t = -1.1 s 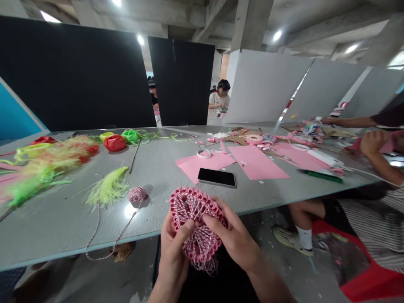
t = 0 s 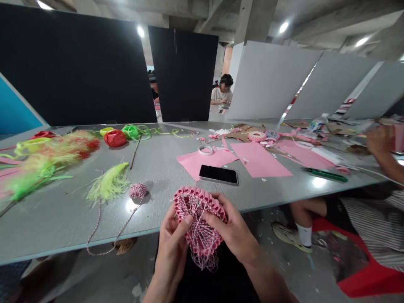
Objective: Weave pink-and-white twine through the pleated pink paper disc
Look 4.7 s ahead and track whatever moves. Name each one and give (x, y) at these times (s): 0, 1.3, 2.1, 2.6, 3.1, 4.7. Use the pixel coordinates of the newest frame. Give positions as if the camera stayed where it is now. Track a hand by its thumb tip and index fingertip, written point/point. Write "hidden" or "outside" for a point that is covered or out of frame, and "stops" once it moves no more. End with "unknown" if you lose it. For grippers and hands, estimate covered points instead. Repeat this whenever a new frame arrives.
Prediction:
pleated pink paper disc woven with twine: (199, 224) (198, 224) (196, 228) (186, 230) (175, 248) hidden
loose bundle of pink-and-white twine: (208, 263) (208, 263) (208, 263) (208, 263) (202, 256) (206, 189)
left hand: (192, 212)/(189, 196) (193, 219)/(185, 198) (192, 224)/(187, 206) (177, 222)/(177, 210) (163, 237)/(164, 221) unknown
right hand: (202, 210)/(202, 200) (204, 209)/(202, 199) (202, 211)/(200, 202) (207, 209)/(196, 207) (189, 228)/(189, 225) (203, 186)/(199, 188)

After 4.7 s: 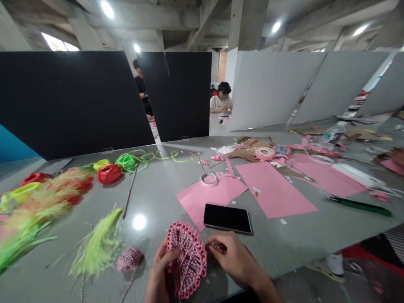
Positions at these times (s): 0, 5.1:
loose bundle of pink-and-white twine: (213, 247) (223, 232)
right hand: (209, 248)/(204, 250) (241, 205)/(235, 197)

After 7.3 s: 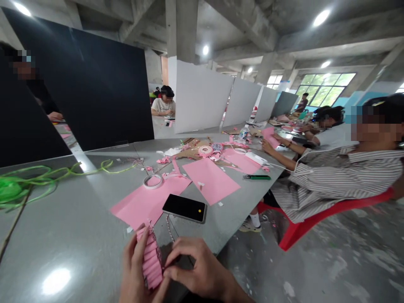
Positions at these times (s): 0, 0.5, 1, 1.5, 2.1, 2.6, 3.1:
pleated pink paper disc woven with twine: (150, 257) (147, 261) (147, 261) (144, 264) (115, 273) (139, 271) (138, 269)
loose bundle of pink-and-white twine: (172, 238) (181, 245) (177, 247) (184, 246) (191, 239) (188, 242) (193, 244)
left hand: (163, 262)/(144, 232) (161, 266)/(143, 235) (162, 266)/(141, 236) (159, 269)/(138, 237) (134, 269)/(88, 248) (155, 281)/(125, 246) (157, 274)/(123, 240)
right hand: (164, 274)/(162, 272) (197, 233)/(193, 227) (188, 238)/(184, 240) (156, 279)/(152, 273) (206, 225)/(200, 219) (149, 293)/(146, 291) (216, 232)/(215, 236)

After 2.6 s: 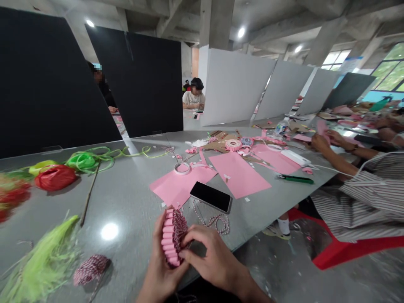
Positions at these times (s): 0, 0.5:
right hand: (181, 255)/(180, 252) (243, 224)/(241, 227)

